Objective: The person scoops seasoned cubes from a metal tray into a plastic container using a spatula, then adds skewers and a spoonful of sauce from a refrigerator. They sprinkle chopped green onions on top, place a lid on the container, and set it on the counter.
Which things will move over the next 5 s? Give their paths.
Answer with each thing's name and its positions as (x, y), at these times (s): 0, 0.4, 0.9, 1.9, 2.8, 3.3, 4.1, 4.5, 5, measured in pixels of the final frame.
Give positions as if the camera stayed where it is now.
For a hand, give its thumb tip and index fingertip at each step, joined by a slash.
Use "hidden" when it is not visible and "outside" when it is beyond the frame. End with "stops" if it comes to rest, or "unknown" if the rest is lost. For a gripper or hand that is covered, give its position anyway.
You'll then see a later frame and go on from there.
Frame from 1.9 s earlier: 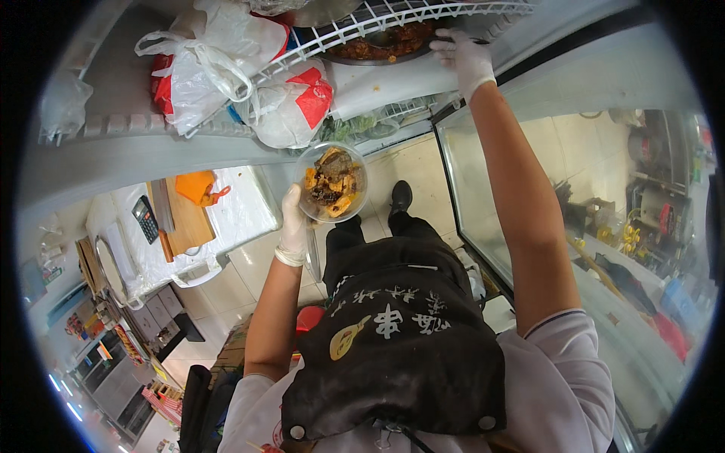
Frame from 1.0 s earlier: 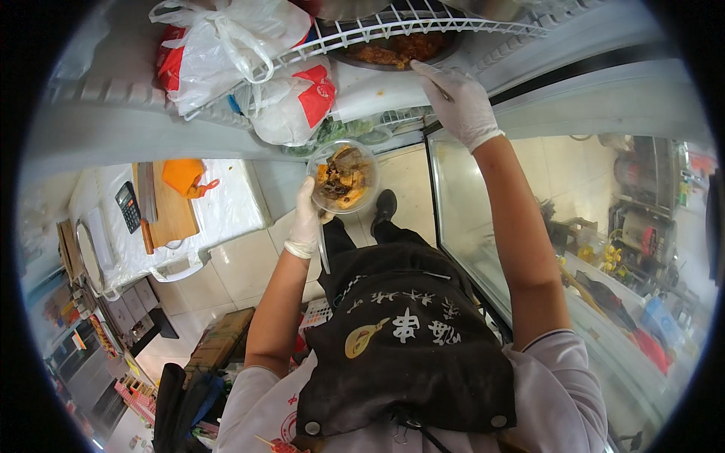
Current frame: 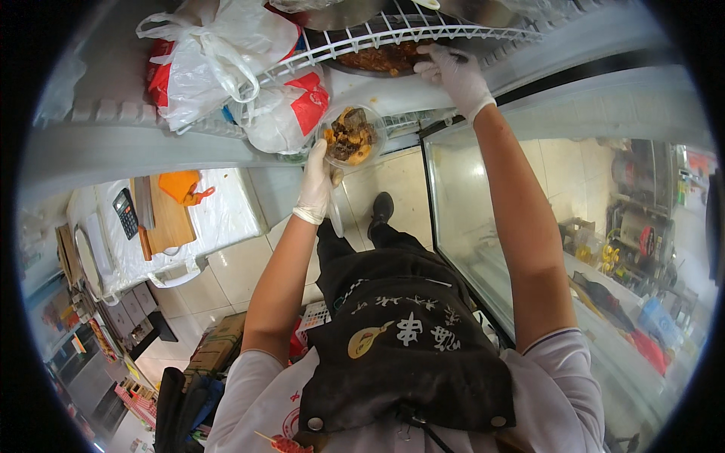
round clear plastic food container: (350, 136) (355, 128) (364, 121) (366, 120) (360, 116) (363, 110) (366, 105) stops
long-handled metal ladle: (421, 51) (420, 50) (433, 50) (416, 49) (426, 48) (426, 53) (429, 57) (423, 93) (400, 106)
clear plastic lid: (334, 213) (337, 204) (344, 194) (350, 193) (343, 191) (350, 186) stops
left hand: (317, 137)/(339, 140) (322, 131)/(340, 136) (332, 122)/(349, 130) (337, 122)/(349, 130) (334, 118)/(343, 124) (337, 113)/(347, 118) stops
right hand: (431, 47)/(416, 51) (441, 40)/(423, 45) (460, 44)/(439, 45) (428, 50)/(416, 52) (463, 36)/(442, 36) (473, 42)/(451, 41) (503, 48)/(480, 47) (477, 84)/(457, 86) (436, 145)/(430, 123)

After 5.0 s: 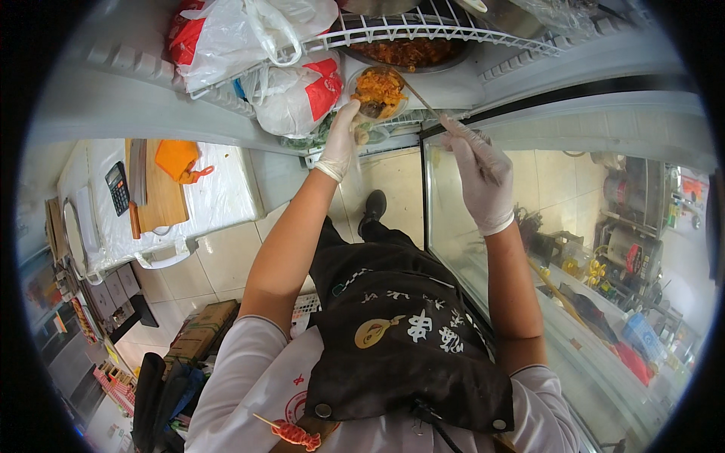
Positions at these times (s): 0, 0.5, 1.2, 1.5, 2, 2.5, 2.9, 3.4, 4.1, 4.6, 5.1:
long-handled metal ladle: (421, 101) (418, 102) (409, 66) (431, 62) (434, 50) (439, 51) (451, 54) (449, 75) (442, 102) (435, 98) (426, 112)
right hand: (453, 143)/(449, 121) (448, 151)/(443, 127) (412, 75)/(405, 59) (437, 69)/(430, 57) (445, 51)/(432, 47) (467, 43)/(448, 44) (494, 52)/(473, 48) (512, 74)/(491, 72) (481, 119)/(464, 109) (459, 135)/(455, 115) (455, 160)/(452, 139)

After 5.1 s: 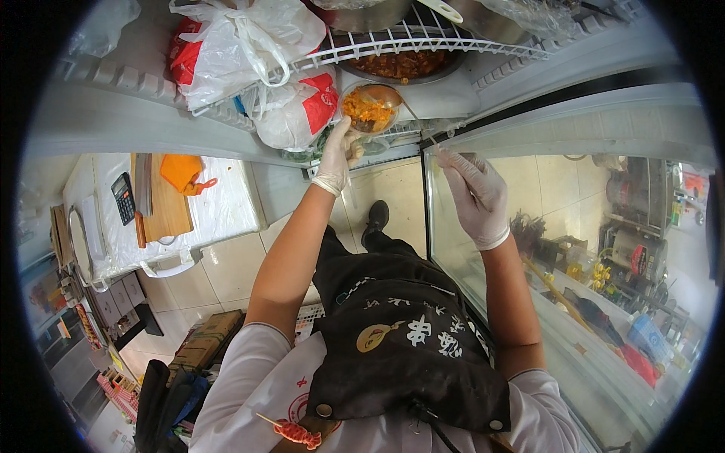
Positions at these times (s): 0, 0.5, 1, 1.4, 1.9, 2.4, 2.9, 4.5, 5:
long-handled metal ladle: (417, 122) (417, 129) (439, 89) (399, 73) (423, 65) (423, 62) (426, 62) (429, 68) (422, 73)
right hand: (447, 169)/(443, 148) (442, 174)/(438, 153) (474, 124)/(463, 106) (401, 86)/(394, 70) (428, 66)/(419, 64) (432, 63)/(420, 59) (433, 59)/(421, 61) (445, 63)/(429, 60) (430, 74)/(421, 67)

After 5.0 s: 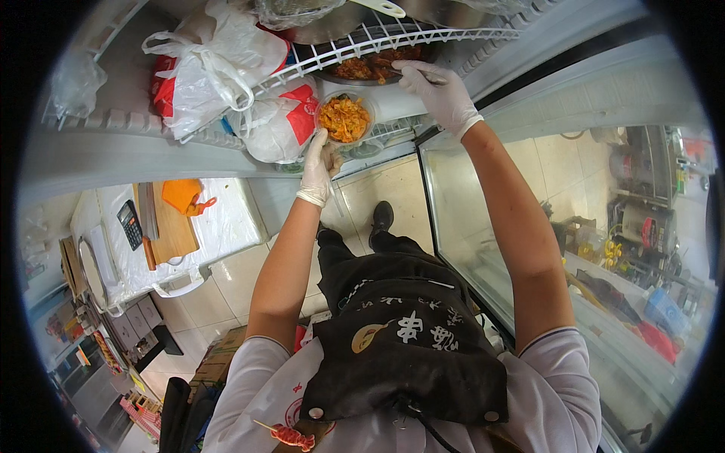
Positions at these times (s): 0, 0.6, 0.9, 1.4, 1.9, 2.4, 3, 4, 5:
round clear plastic food container: (344, 118) (344, 117) (346, 117) (350, 115) (353, 114) (355, 113) (358, 111) (353, 114) (352, 114)
long-handled metal ladle: (397, 71) (411, 68) (415, 67) (424, 69) (427, 68) (426, 64) (411, 108) (408, 112) (389, 117)
left hand: (319, 128)/(334, 132) (319, 128)/(335, 133) (322, 127)/(340, 134) (324, 126)/(341, 130) (328, 124)/(348, 132) (330, 123)/(350, 131) (330, 124)/(353, 132) (327, 128)/(349, 136) (326, 129)/(344, 132)
right hand: (404, 71)/(395, 66) (435, 57)/(417, 60) (447, 58)/(428, 59) (462, 63)/(444, 62) (466, 63)/(448, 61) (494, 62)/(471, 57) (463, 108)/(443, 106) (454, 126)/(437, 118) (424, 163)/(413, 139)

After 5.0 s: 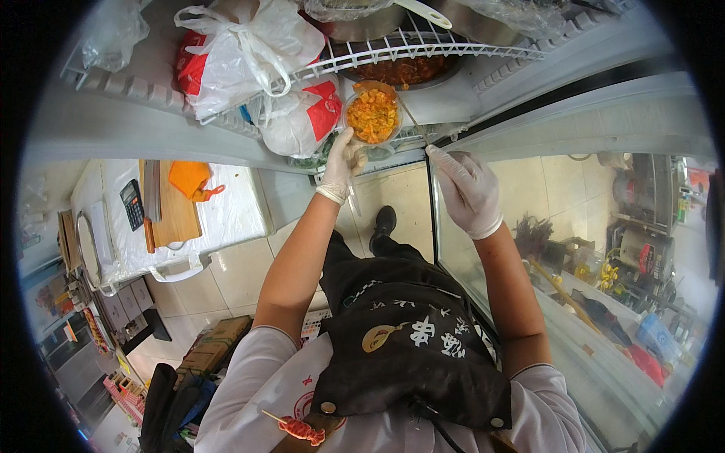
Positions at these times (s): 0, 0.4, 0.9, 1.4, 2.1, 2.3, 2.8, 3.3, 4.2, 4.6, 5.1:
round clear plastic food container: (372, 116) (371, 114) (365, 115) (353, 110) (356, 115) (359, 115) (364, 112) (364, 113) (335, 147) (277, 202) (181, 263)
long-handled metal ladle: (413, 122) (416, 122) (420, 118) (435, 107) (435, 80) (441, 79) (426, 104) (427, 100) (431, 69) (431, 69) hidden
clear plastic lid: (353, 197) (352, 197) (348, 195) (335, 193) (337, 200) (339, 197) (345, 195) (347, 197) (316, 237) (272, 294) (201, 318)
left hand: (345, 127)/(361, 133) (343, 125)/(363, 132) (337, 124)/(354, 128) (327, 121)/(343, 121) (328, 126)/(344, 127) (332, 125)/(347, 128) (337, 123)/(352, 127) (337, 122)/(352, 128) (298, 160)/(327, 165) (242, 221)/(277, 218) (167, 283)/(183, 272)
right hand: (442, 171)/(435, 146) (437, 178)/(431, 153) (451, 163)/(444, 145) (478, 127)/(458, 118) (455, 78)/(440, 74) (472, 81)/(453, 77) (462, 126)/(447, 109) (469, 126)/(451, 110) (459, 104)/(450, 100) (438, 290)/(439, 286) (462, 286)/(473, 281)

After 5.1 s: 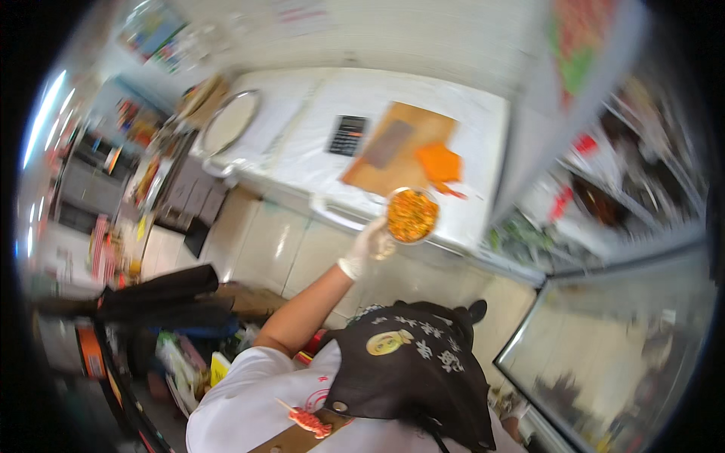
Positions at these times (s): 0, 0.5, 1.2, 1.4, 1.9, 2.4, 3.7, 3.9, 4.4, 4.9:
round clear plastic food container: (411, 215) (273, 197) (169, 205) (161, 207) (142, 198) (142, 184) (149, 218) stops
clear plastic lid: (377, 268) (275, 254) (180, 228) (168, 228) (144, 212) (139, 189) (147, 231) stops
pinch of chopped green onions: hidden hidden hidden hidden hidden (164, 148) (143, 178) (138, 206) (143, 218) (142, 219)
left hand: (380, 216)/(397, 222) (254, 213)/(271, 206) (165, 218)/(171, 212) (157, 218)/(163, 213) (137, 205)/(143, 202) (135, 189)/(141, 187) (144, 225)/(150, 223) stops
right hand: (526, 385)/(530, 388) (451, 295)/(450, 295) (188, 192)/(191, 193) (205, 202)/(213, 199) (172, 164)/(176, 165) (165, 146)/(166, 147) (144, 177)/(146, 176) (139, 205)/(140, 205) (143, 216)/(144, 216) (143, 215)/(143, 215)

